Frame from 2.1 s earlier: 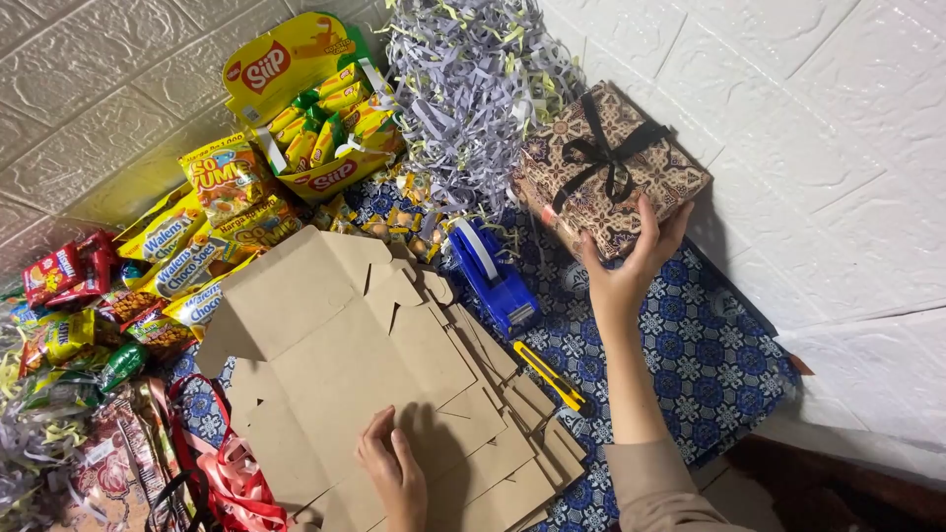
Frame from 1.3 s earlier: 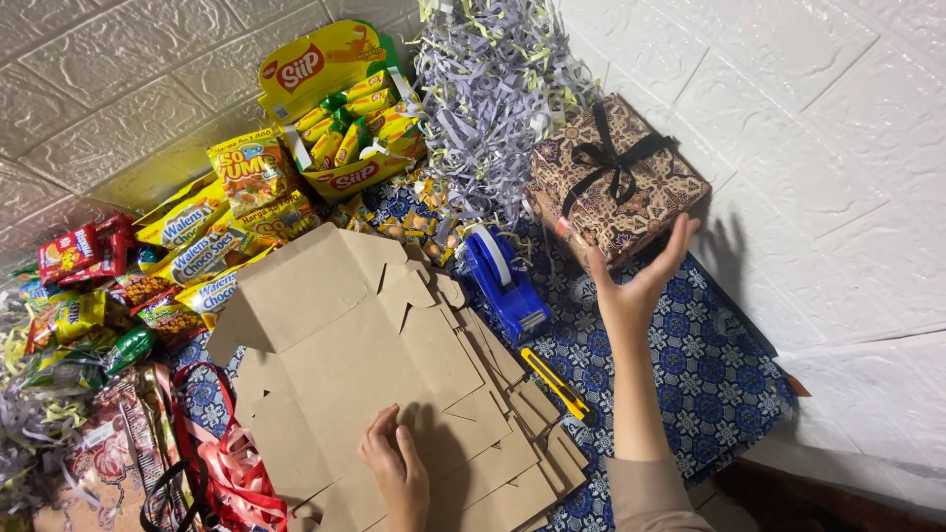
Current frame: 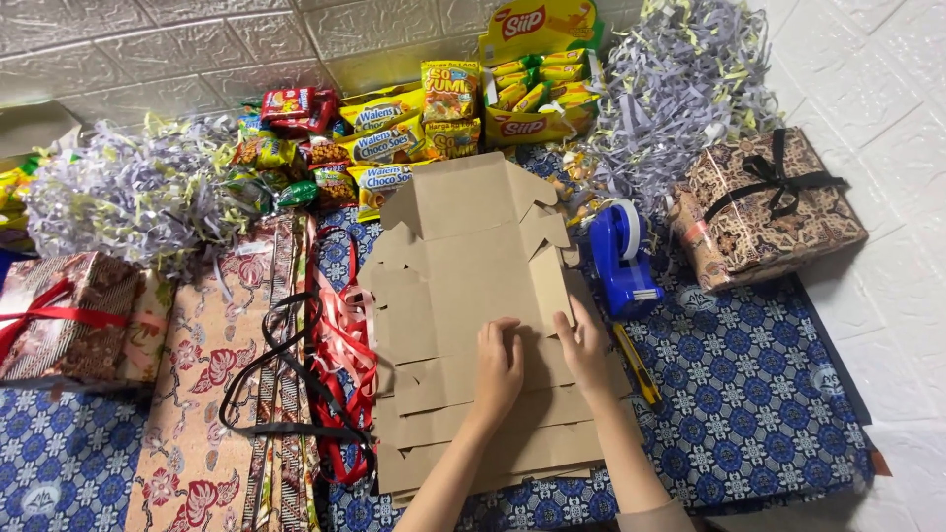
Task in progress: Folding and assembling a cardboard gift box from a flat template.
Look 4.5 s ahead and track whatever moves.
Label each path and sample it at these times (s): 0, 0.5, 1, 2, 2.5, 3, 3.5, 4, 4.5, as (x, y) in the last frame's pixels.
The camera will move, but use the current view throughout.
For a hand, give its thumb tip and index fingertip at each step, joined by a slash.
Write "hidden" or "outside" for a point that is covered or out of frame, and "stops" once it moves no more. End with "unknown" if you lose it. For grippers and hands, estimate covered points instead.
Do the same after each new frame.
right hand: (561, 312)/(564, 291) (527, 349)/(515, 316) (529, 351)/(516, 315) (514, 333)/(510, 305) (529, 354)/(524, 337) (514, 337)/(510, 307) (557, 261)/(572, 227) (503, 254)/(521, 216) (494, 269)/(504, 241)

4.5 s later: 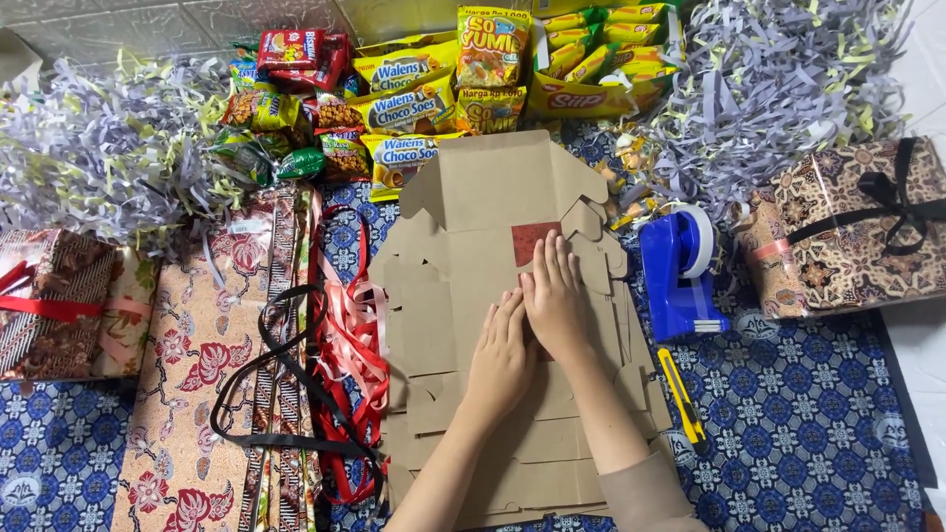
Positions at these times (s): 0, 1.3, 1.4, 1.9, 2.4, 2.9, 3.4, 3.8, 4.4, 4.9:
left hand: (534, 343)/(526, 303) (446, 262)/(437, 233) (468, 263)/(462, 234) (501, 289)/(499, 254) (497, 312)/(500, 290) (475, 314)/(478, 300) (484, 311)/(460, 287) (481, 306)/(465, 276) (483, 306)/(476, 263) (488, 304)/(470, 265)
right hand: (523, 275)/(538, 243) (519, 277)/(537, 242) (519, 278)/(538, 242) (518, 277)/(537, 242) (518, 277)/(537, 243) (517, 277)/(536, 242) (517, 276)/(535, 241) (517, 276)/(536, 240) (522, 276)/(519, 238) (526, 280)/(492, 261)

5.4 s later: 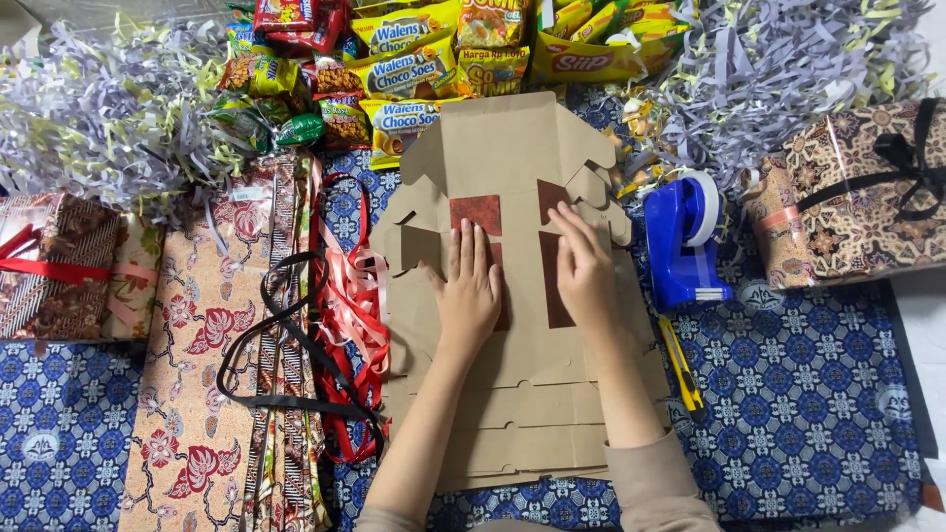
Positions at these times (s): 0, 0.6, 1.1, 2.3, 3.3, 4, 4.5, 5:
cardboard box template with red printed side: (507, 263) (507, 266) (510, 266) (515, 266) (513, 267) (511, 297) stops
left hand: (496, 268)/(478, 228) (495, 269)/(478, 231) (498, 268)/(481, 229) (417, 343)/(427, 331) (486, 341)/(506, 325) (455, 290)/(443, 265) (523, 273)/(500, 235) (536, 279)/(505, 237)
right hand: (565, 242)/(549, 213) (639, 344)/(634, 325) (577, 311)/(572, 280) (511, 329)/(502, 298) (510, 334)/(502, 299) (494, 390)/(500, 327) (495, 388)/(509, 344) (498, 388)/(510, 348)

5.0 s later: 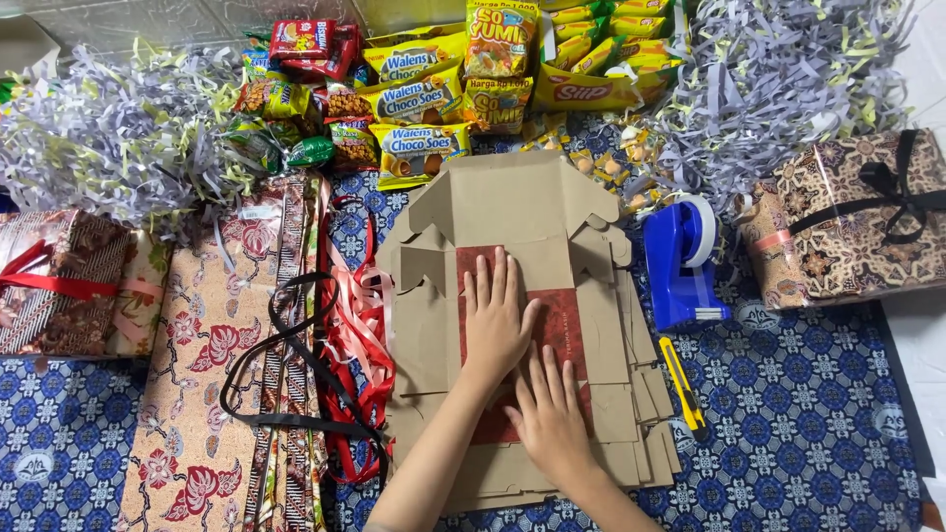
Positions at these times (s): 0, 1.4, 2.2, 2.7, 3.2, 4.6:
left hand: (541, 299)/(510, 258) (539, 300)/(515, 260) (532, 298)/(531, 259) stops
right hand: (504, 408)/(516, 368) (544, 278)/(553, 246) (537, 296)/(545, 262) (537, 322)/(540, 288) (533, 374)/(534, 339) (571, 217)/(593, 182)

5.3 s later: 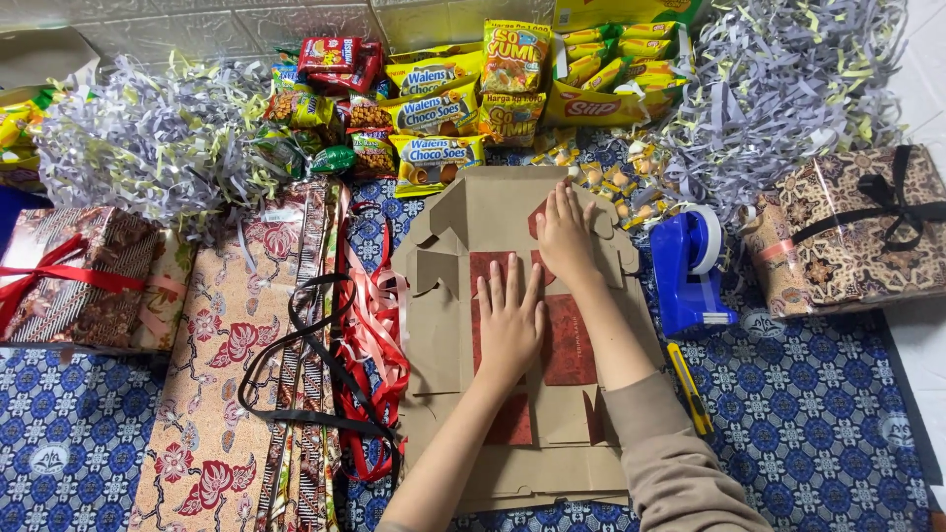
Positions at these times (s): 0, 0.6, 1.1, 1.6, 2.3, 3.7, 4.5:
cardboard box template with red printed side: (529, 321) (528, 321) (527, 318) (525, 318) (530, 313) (532, 306) (526, 286)
left hand: (541, 304)/(539, 265) (533, 302)/(520, 262) (469, 262)/(445, 240) (516, 256)/(497, 224) (503, 256)/(496, 216) (481, 242)/(467, 226) (500, 248)/(484, 216)
right hand: (539, 214)/(551, 194) (532, 246)/(546, 215) (533, 250)/(546, 219) (534, 249)/(546, 219) (545, 244)/(553, 214) (568, 230)/(592, 213) (567, 225)/(569, 199)

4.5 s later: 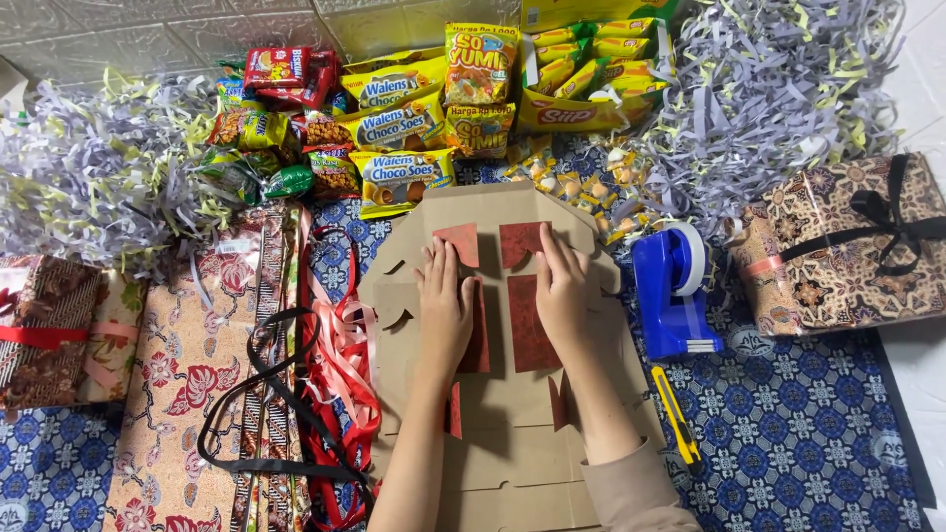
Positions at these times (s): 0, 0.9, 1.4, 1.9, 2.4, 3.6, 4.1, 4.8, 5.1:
left hand: (470, 277)/(451, 244) (496, 294)/(486, 257) stops
right hand: (540, 251)/(541, 224) (504, 275)/(518, 239) (505, 278)/(518, 240) (506, 278)/(518, 240) (506, 278)/(518, 240) (505, 283)/(514, 249) (503, 322)/(509, 288) (498, 380)/(504, 342) (499, 379)/(504, 341)

